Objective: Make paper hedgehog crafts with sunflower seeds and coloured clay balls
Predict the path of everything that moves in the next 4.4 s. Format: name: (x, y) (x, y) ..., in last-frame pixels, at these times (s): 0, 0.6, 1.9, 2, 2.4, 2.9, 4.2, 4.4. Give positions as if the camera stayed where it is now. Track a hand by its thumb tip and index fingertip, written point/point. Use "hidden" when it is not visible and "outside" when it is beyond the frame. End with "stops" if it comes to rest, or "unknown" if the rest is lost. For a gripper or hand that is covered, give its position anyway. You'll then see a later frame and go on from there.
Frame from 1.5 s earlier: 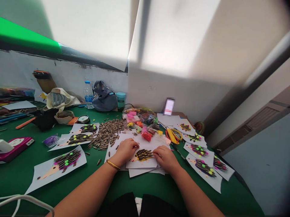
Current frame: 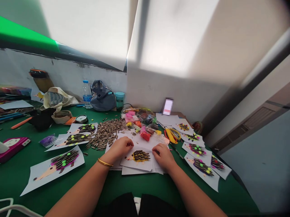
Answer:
left hand: (131, 147)/(133, 147) (131, 154)/(132, 154) (130, 155)/(133, 155) (130, 156)/(132, 155) (131, 150)/(136, 149) (131, 151)/(139, 150) stops

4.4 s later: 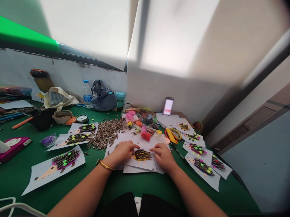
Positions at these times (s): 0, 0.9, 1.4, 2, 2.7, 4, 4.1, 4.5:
left hand: (133, 150)/(140, 148) (133, 150)/(140, 148) (133, 149)/(140, 148) (133, 149)/(140, 149) (128, 143)/(134, 141) (131, 145)/(132, 146) (132, 145)/(132, 146) (127, 146)/(129, 147)
right hand: (157, 154)/(149, 151) (154, 160)/(145, 159) (156, 156)/(147, 154) (157, 156)/(149, 156) (159, 152)/(152, 151) (156, 149)/(154, 150) (157, 149)/(155, 150) (158, 148)/(156, 149)

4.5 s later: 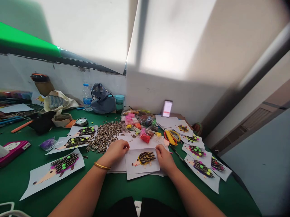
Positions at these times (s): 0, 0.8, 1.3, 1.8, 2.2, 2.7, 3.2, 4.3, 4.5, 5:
paper card with yellow seed hedgehog: (143, 160) (143, 161) (144, 159) (142, 153) (141, 151) (142, 156) (137, 159) stops
left hand: (127, 149)/(128, 149) (126, 151)/(127, 151) (132, 149)/(133, 150) (129, 146)/(130, 148) (129, 143)/(130, 145) (130, 146)/(131, 148) (130, 144)/(129, 146) (134, 141)/(135, 140) (136, 142)/(136, 144) (138, 145)/(137, 148)
right hand: (157, 150)/(156, 151) (158, 149)/(157, 150) (158, 148)/(156, 149) (157, 158)/(154, 147) (157, 159)/(154, 146) (159, 158)/(154, 147) (155, 139)/(152, 139) (136, 142)/(135, 140) (137, 145)/(135, 143) (138, 147)/(136, 146)

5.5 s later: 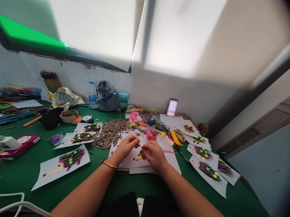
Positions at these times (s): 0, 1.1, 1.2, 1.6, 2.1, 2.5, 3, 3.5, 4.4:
small yellow clay piece: (139, 143) (144, 146) (144, 145) (144, 146) (142, 148) (144, 147) (143, 143) (138, 137) hidden
left hand: (141, 140)/(140, 144) (145, 147)/(142, 152) (145, 146)/(142, 152) (146, 148)/(143, 153) (145, 148)/(142, 153) (142, 147)/(143, 149) (145, 145)/(145, 143) (137, 134)/(141, 134) (125, 131)/(140, 130)
right hand: (144, 149)/(142, 148) (145, 149)/(143, 149) (145, 149)/(142, 148) (146, 150)/(143, 150) (146, 151)/(144, 151) (146, 148)/(145, 151) (147, 145)/(146, 144) (142, 147)/(139, 144) (131, 164)/(133, 142)

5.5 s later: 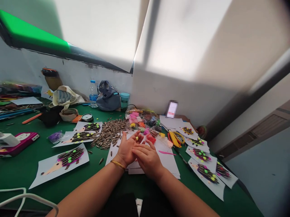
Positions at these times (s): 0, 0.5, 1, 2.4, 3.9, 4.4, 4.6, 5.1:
small yellow clay ball: hidden (157, 142) (147, 150) (143, 152) (143, 151) hidden hidden hidden
left hand: (126, 131)/(141, 132) (133, 131)/(137, 132) (140, 148)/(140, 147) (137, 149)/(139, 149) (144, 138)/(145, 142) (133, 131)/(149, 132) (135, 132)/(152, 134) (131, 131)/(151, 134)
right hand: (135, 156)/(130, 150) (158, 144)/(157, 141) (148, 150)/(147, 150) (145, 152)/(143, 152) (151, 147)/(147, 139) (123, 170)/(129, 141) (132, 154)/(137, 132) (138, 152)/(137, 137)

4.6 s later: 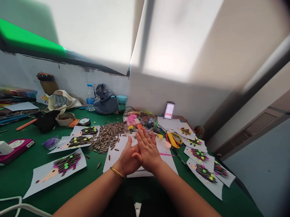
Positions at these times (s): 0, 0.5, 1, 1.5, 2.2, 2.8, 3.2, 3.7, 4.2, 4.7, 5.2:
small yellow clay piece: hidden hidden (146, 148) (147, 149) (146, 149) (145, 150) (146, 147) (142, 145) (138, 142) (136, 140) (133, 140)
left hand: (132, 135)/(150, 137) (128, 135)/(148, 136) (149, 149)/(147, 153) (147, 146)/(146, 153) (148, 150)/(145, 150) (145, 153)/(147, 153) (146, 147)/(146, 147) (145, 145)/(144, 146) (134, 138)/(140, 138) (122, 135)/(137, 135) (120, 135)/(136, 134)
right hand: (130, 157)/(135, 135) (136, 155)/(135, 140) (148, 149)/(148, 139) (148, 150)/(146, 149) (148, 151)/(147, 150) (149, 153)/(147, 153) (150, 149)/(150, 149) (148, 149)/(146, 147) (139, 156)/(134, 152) (127, 174)/(129, 149) (126, 178)/(127, 151)

